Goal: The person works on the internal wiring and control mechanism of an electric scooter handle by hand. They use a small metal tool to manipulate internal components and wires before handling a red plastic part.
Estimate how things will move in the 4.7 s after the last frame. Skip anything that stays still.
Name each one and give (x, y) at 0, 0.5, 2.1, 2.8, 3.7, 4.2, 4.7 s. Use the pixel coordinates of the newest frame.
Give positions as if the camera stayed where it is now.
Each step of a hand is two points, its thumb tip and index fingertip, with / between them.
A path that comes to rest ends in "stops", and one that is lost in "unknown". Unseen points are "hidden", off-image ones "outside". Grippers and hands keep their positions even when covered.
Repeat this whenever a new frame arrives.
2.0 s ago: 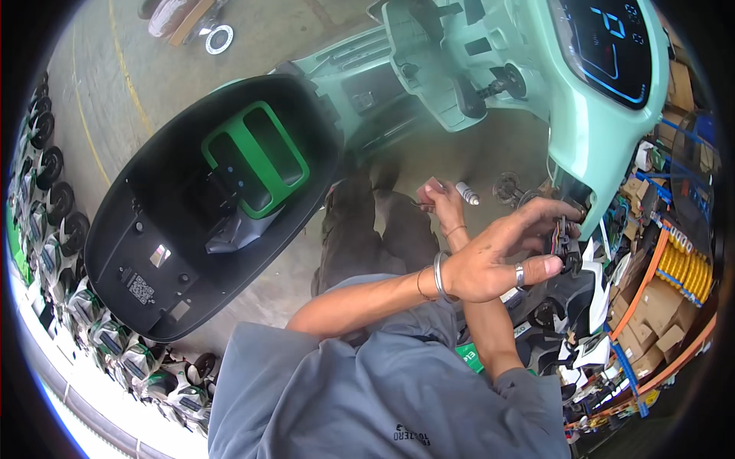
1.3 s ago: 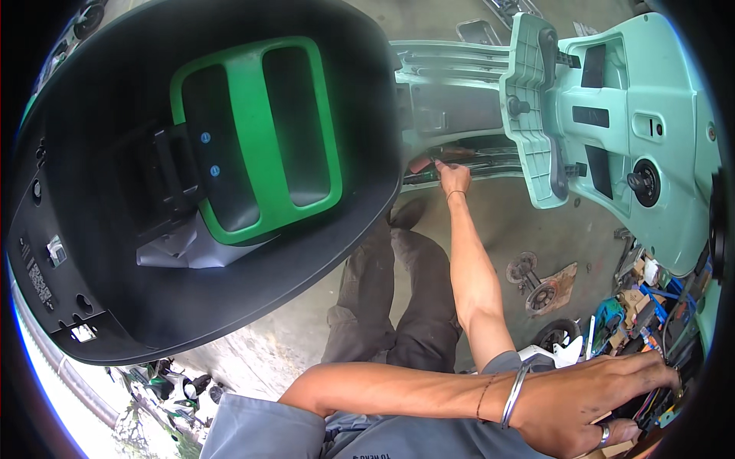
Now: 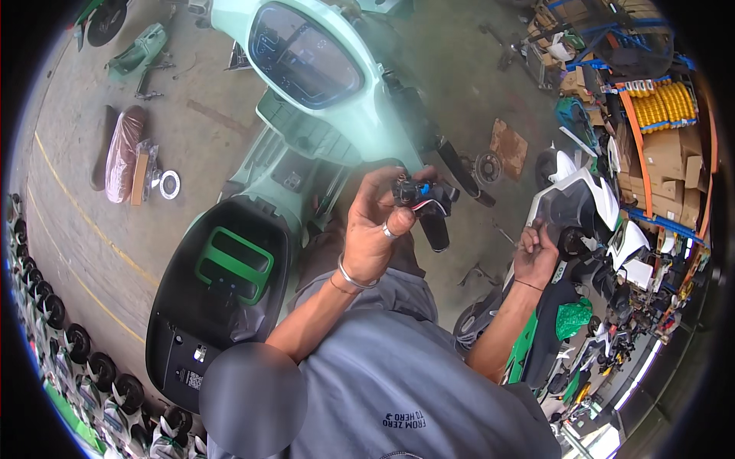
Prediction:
black handlebar switch housing with wires: (416, 193) (412, 199) (422, 200) (425, 199) stops
thin bent metal wire tool: hidden (567, 219) (490, 215) (486, 210) (492, 213) (485, 218) (485, 218)
left hand: (408, 219)/(402, 168) (405, 223)/(401, 169) (426, 222)/(411, 169) (432, 228)/(416, 169) (436, 221)/(415, 171) (438, 225)/(418, 172) (434, 220)/(416, 170)
right hand: (552, 223)/(542, 215) (602, 214)/(564, 180) (454, 213)/(472, 197) (450, 207)/(466, 195) (458, 211)/(475, 200) stops

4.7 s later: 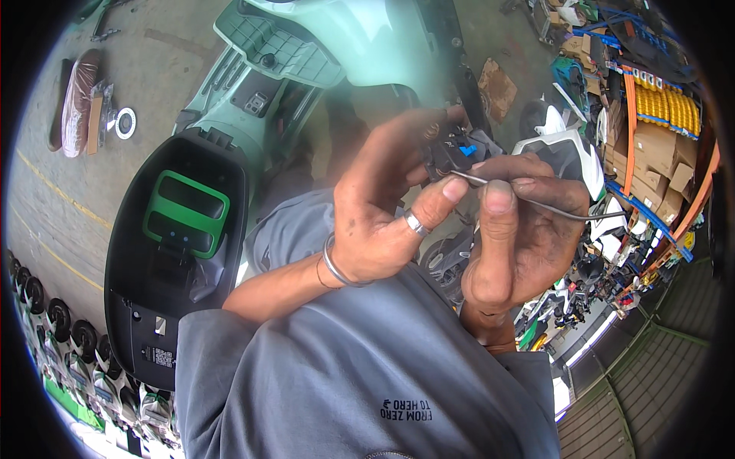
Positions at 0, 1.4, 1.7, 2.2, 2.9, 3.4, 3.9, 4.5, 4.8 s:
thin bent metal wire tool: (540, 205) (541, 204) (541, 204) (537, 205) (538, 205) (535, 213) (526, 199) (531, 205) (530, 206)

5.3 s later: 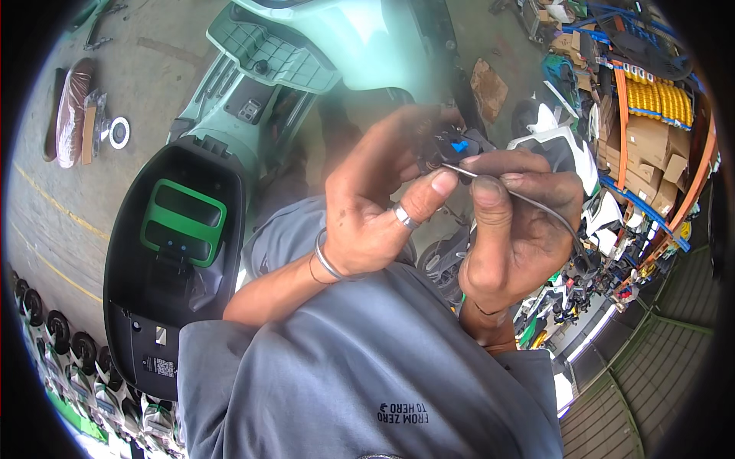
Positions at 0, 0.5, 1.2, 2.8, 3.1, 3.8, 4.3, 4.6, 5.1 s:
thin bent metal wire tool: (526, 200) (524, 198) (519, 210) (516, 211) (517, 208) (520, 215) stops
right hand: (482, 178)/(519, 176) (478, 178)/(512, 177) (476, 180)/(514, 185) (477, 186)/(510, 188) (480, 187)/(514, 187) (479, 189)/(513, 191) stops

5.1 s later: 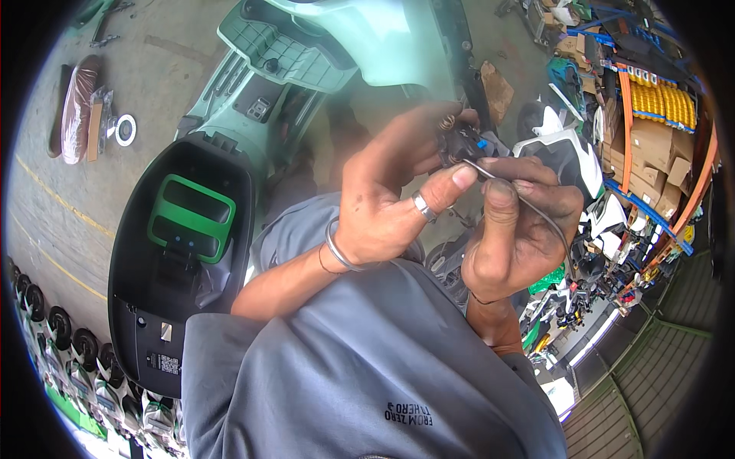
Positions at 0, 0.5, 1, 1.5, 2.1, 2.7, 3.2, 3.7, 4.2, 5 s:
black handlebar switch housing with wires: (464, 143) (461, 145) (458, 143) (458, 145) (431, 144) (427, 154) (439, 198) (367, 157) (387, 127) (387, 127)
thin bent metal wire tool: (534, 208) (534, 208) (529, 208) (534, 203) (545, 206) (580, 166) (599, 143) (553, 165) (512, 135) (517, 169)
left hand: (470, 177)/(455, 104) (471, 177)/(452, 105) (470, 177)/(452, 104) (468, 179)/(451, 104) (445, 172)/(431, 97) (436, 179)/(424, 102) (426, 227)/(424, 123) (319, 138)/(352, 108) (348, 50)/(327, 35) (342, 60)/(339, 56)
right hand: (494, 177)/(527, 187) (494, 177)/(528, 185) (494, 177)/(528, 184) (495, 180)/(529, 180) (499, 188)/(546, 182) (532, 183)/(577, 152) (597, 134)/(580, 97) (562, 148)/(547, 117) (495, 141)/(488, 112) (454, 149)/(450, 145)

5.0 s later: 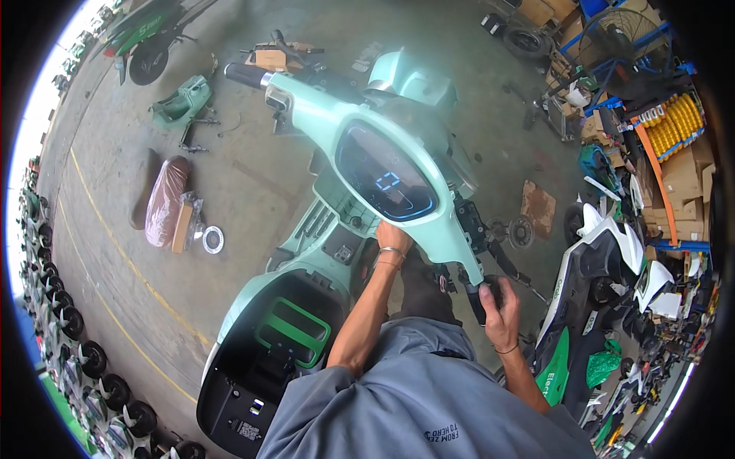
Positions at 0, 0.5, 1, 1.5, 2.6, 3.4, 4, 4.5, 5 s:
black handlebar switch housing with wires: (442, 277) hidden hidden hidden (438, 301) (477, 286) stops
thin bent metal wire tool: (531, 288) hidden hidden hidden (512, 351) (522, 281) (530, 320) (528, 323) (527, 326)
left hand: (408, 221)/(405, 217) (397, 226)/(399, 223) (398, 225)/(400, 222) (396, 222)/(397, 219) (407, 290)/(426, 283) (480, 302)/(472, 271) (475, 299)/(479, 276) (479, 299)/(483, 276) (481, 299)/(484, 277)
right hand: (485, 286)/(485, 282) (461, 311)/(455, 305) (456, 298)/(473, 293) (453, 310)/(454, 300) (460, 311)/(469, 294) (502, 295)/(493, 275) (487, 298)/(481, 279) stops

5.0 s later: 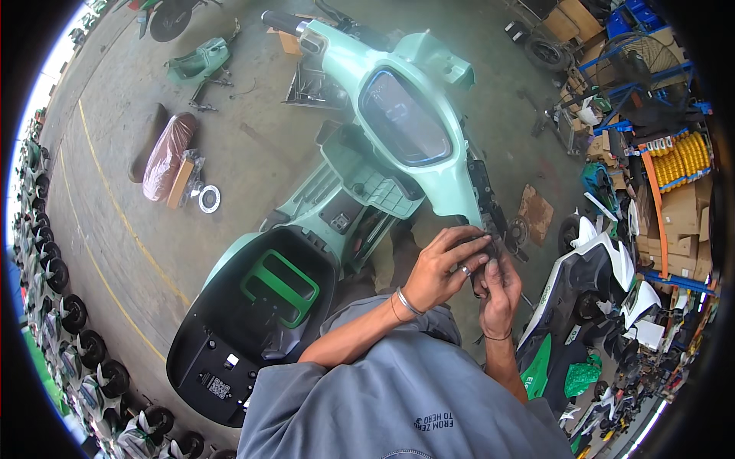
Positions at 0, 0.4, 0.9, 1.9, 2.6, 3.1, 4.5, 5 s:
right hand: (494, 262)/(484, 245) (495, 257)/(484, 246) (494, 257)/(484, 243) (494, 258)/(486, 247) (495, 252)/(489, 245) (497, 249)/(490, 243) (500, 240)/(495, 234) (501, 253)/(495, 237)

